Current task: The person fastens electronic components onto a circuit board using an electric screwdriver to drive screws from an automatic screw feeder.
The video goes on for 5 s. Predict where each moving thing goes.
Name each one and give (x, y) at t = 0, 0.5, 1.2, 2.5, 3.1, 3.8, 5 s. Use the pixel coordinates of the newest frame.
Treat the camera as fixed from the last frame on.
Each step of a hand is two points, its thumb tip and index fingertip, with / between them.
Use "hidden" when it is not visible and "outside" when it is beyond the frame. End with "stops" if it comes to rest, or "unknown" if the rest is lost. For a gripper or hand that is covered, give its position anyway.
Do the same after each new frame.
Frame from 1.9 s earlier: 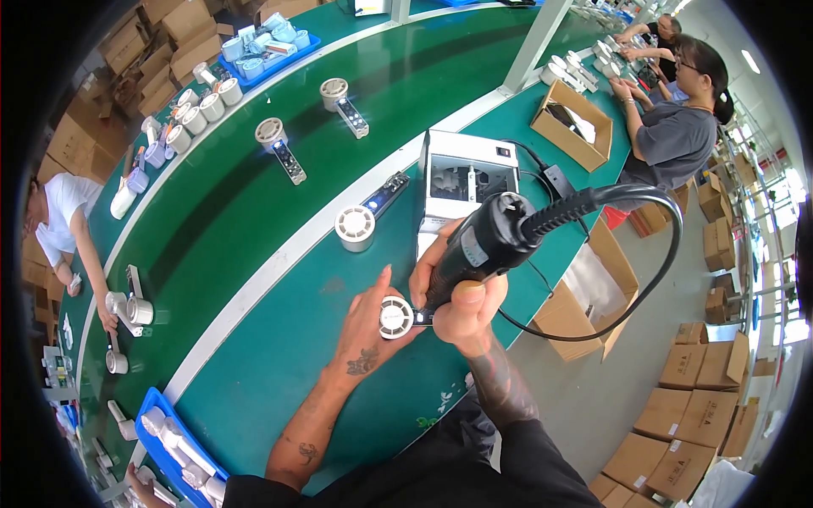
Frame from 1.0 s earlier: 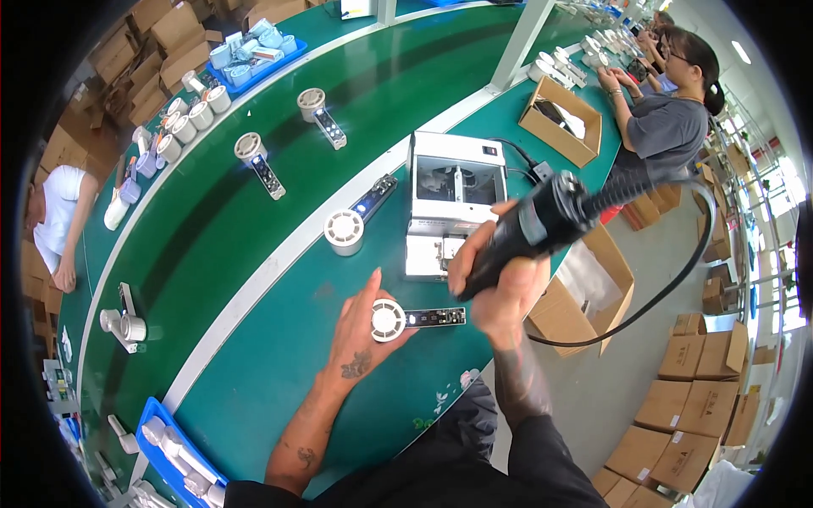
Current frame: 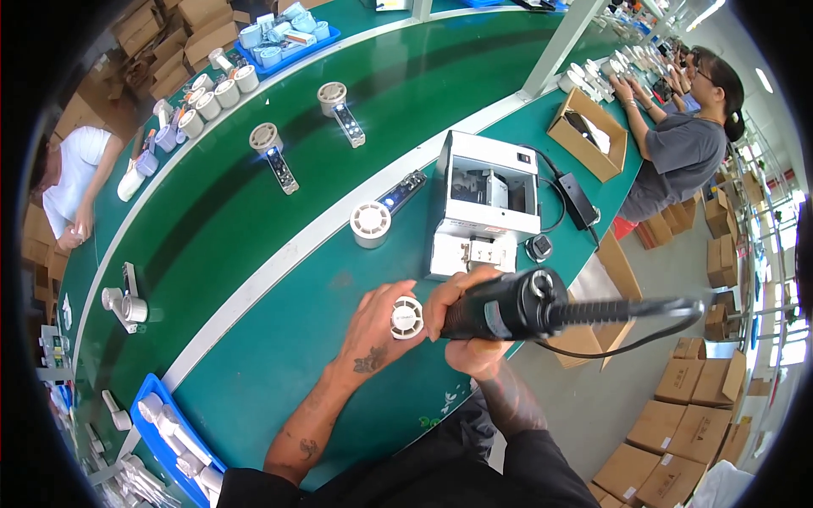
black electric screwdriver: (500, 307) (533, 317) (621, 273) (540, 282) (531, 308) (560, 262) (552, 277)
white handheld fan with exposed circuit board: (408, 317) (212, 285) (142, 284) stops
white handheld fan with exposed circuit board: (271, 150) (271, 150) (324, 262) (390, 291) (382, 301) (409, 308) (413, 306)
left hand: (421, 336)/(413, 280) (234, 300)/(206, 290) (299, 282)/(288, 239) (387, 324)/(371, 290) (390, 321)/(376, 285) (407, 327)/(385, 268) (404, 326)/(386, 266)
right hand: (482, 360)/(455, 276) (535, 356)/(506, 288) (628, 303)/(584, 218) (543, 314)/(517, 244) (515, 346)/(491, 274) (560, 296)/(532, 230) (546, 314)/(519, 254)

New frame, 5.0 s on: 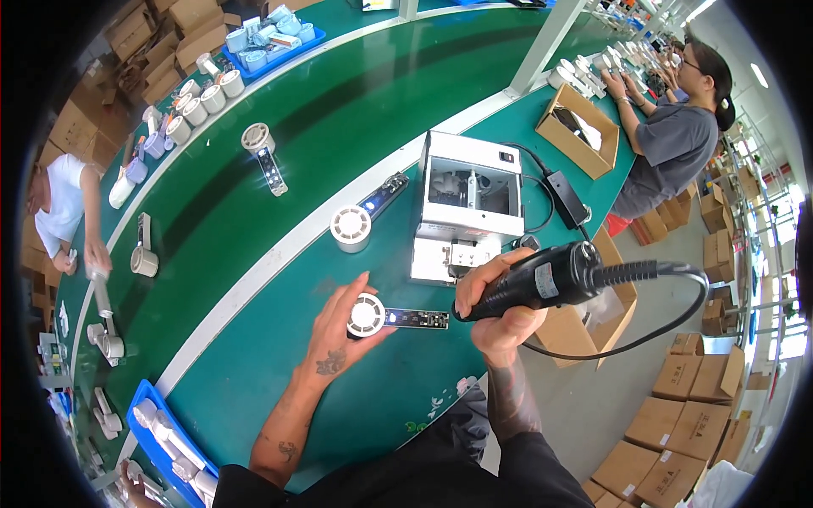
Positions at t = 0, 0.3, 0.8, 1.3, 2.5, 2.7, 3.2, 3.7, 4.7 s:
black electric screwdriver: (533, 282) (545, 284) (531, 255) (484, 260) (495, 281) (498, 298) (510, 296) (475, 321) (526, 362)
white handheld fan with exposed circuit board: (381, 316) (393, 322) (409, 323) (397, 326) (397, 331) (394, 328) (393, 327) (380, 334) (158, 268)
white handheld fan with exposed circuit board: (262, 151) (262, 151) (262, 151) (262, 151) (262, 151) (262, 151) (262, 151) (262, 151) (220, 206)
left hand: (388, 331)/(366, 271) (393, 332)/(372, 272) (413, 332)/(385, 271) (412, 333)/(387, 271) (413, 333)/(388, 271) (411, 332)/(390, 274) (413, 332)/(390, 275) (405, 339)/(400, 296) (215, 223)/(215, 191)
right hand: (525, 324)/(500, 257) (542, 332)/(516, 251) (524, 299)/(495, 217) (469, 310)/(447, 235) (486, 333)/(458, 247) (487, 349)/(463, 257) (496, 349)/(469, 255) (451, 369)/(437, 283) (536, 391)/(508, 336)

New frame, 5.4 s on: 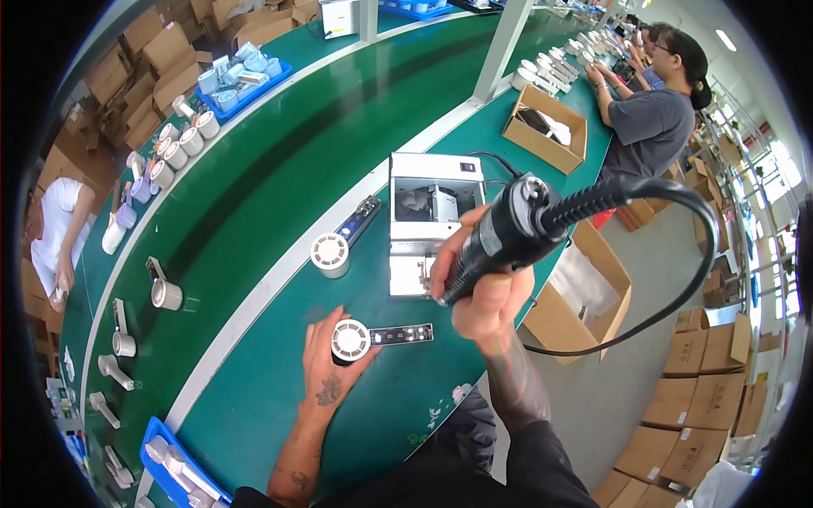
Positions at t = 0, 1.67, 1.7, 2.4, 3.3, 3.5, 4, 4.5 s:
black electric screwdriver: (500, 237) (496, 254) (497, 254) (599, 272) (501, 265) (504, 267) (503, 295) (484, 240)
right hand: (493, 291)/(469, 212) (508, 291)/(473, 225) (508, 289)/(473, 226) (629, 334)/(634, 205) (516, 297)/(481, 230) (520, 296)/(483, 234) (518, 331)/(477, 264) (496, 281)/(469, 211)

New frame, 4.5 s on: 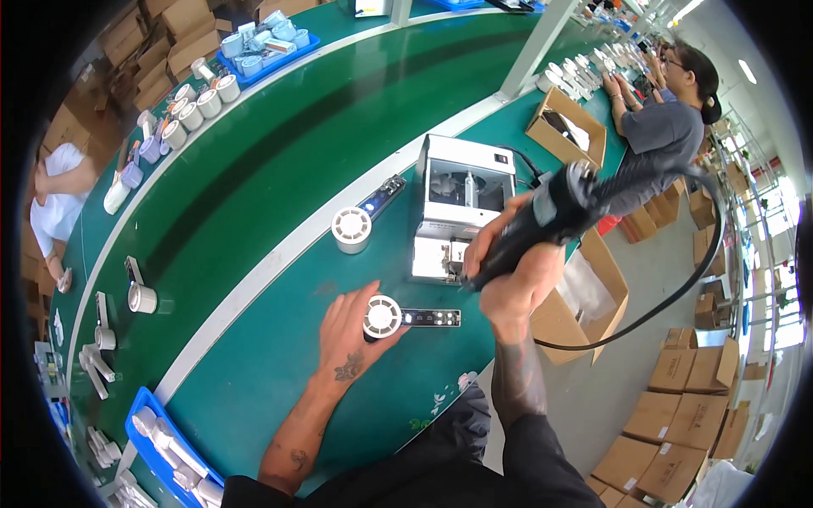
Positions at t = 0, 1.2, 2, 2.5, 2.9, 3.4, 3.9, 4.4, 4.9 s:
black electric screwdriver: (533, 226) (598, 259) (482, 271) (471, 321) (558, 300) (623, 244) (522, 333) (510, 358) (509, 367)
white handheld fan with exposed circuit board: (399, 317) (406, 319) (391, 318) (395, 328) (214, 298) (190, 296) stops
white handheld fan with exposed circuit board: (362, 218) (362, 218) (362, 218) (362, 218) (362, 218) (360, 217) (343, 353) (368, 356) (369, 356)
left hand: (402, 328)/(377, 284) (405, 330)/(382, 286) (405, 330)/(381, 286) (396, 348)/(405, 319) (205, 309)/(185, 283) (363, 246)/(341, 199) (330, 377)/(333, 332) (363, 368)/(364, 352) (362, 370)/(362, 352)
right hand: (551, 263)/(514, 199) (621, 300)/(562, 198) (496, 316)/(448, 243) (448, 369)/(433, 289) (569, 291)/(561, 270) (654, 243)/(638, 211) (556, 327)/(523, 311) (523, 355)/(502, 332) (527, 379)/(509, 351)

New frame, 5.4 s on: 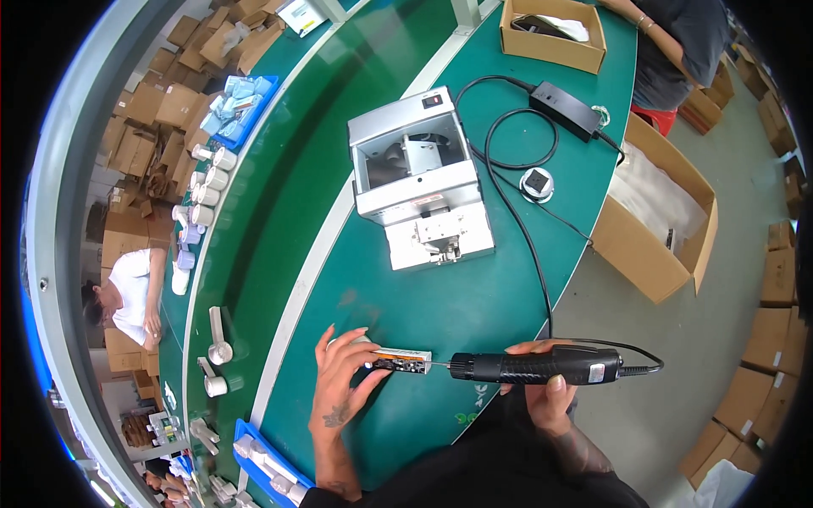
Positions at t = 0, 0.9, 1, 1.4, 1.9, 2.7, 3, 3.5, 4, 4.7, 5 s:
black electric screwdriver: (536, 368) (566, 352) (584, 351) (580, 355) (612, 331) (451, 199) (505, 262) (500, 301) (494, 309) (501, 332) (510, 222)
white handheld fan with exposed circuit board: (384, 361) (388, 357) (387, 357) (377, 355) (378, 355) (399, 326) stops
left hand: (388, 373)/(378, 357) (388, 371)/(385, 355) (386, 371)/(385, 357) (397, 382)/(390, 353) (382, 361)/(403, 349) (403, 339)/(420, 315) stops
right hand: (557, 378)/(539, 344) (592, 361)/(570, 333) (620, 354)/(592, 333) (621, 351)/(589, 335) (664, 318)/(631, 284) (386, 226)/(408, 183) (425, 279)/(448, 233) (430, 318)/(465, 254) (438, 321)/(478, 252) (441, 343)/(468, 290) (410, 236)/(429, 165)

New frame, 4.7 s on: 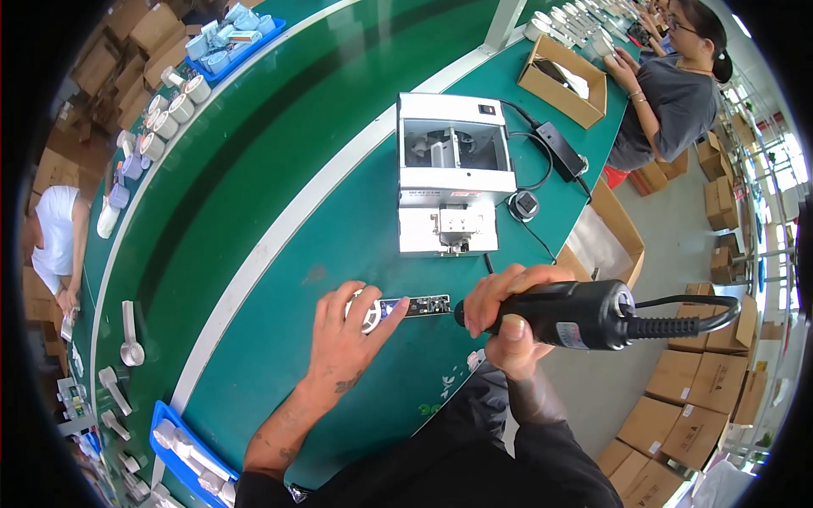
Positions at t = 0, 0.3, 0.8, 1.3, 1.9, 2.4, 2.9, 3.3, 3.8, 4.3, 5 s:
black electric screwdriver: (553, 315) (620, 235) (548, 227) (536, 242) (523, 139) (453, 219) (461, 220) (477, 258) (539, 156) (463, 238) (492, 269)
left hand: (376, 327)/(404, 302) (378, 325)/(406, 302) (376, 324)/(404, 302) (375, 323)/(403, 301) (399, 315)/(374, 270) (402, 321)/(364, 267) (401, 322)/(366, 270) (400, 321)/(371, 270) (400, 319)/(373, 270) (400, 321)/(379, 269) (401, 321)/(381, 270)
right hand: (498, 324)/(518, 280) (556, 226)/(563, 177) (496, 218)/(499, 208) (475, 243)/(484, 239) (463, 155)/(490, 130) (394, 233)/(407, 220) (402, 229)/(411, 228) (400, 280)/(409, 267) (468, 157)/(491, 142) (401, 257)/(411, 241) (442, 276)/(448, 248)

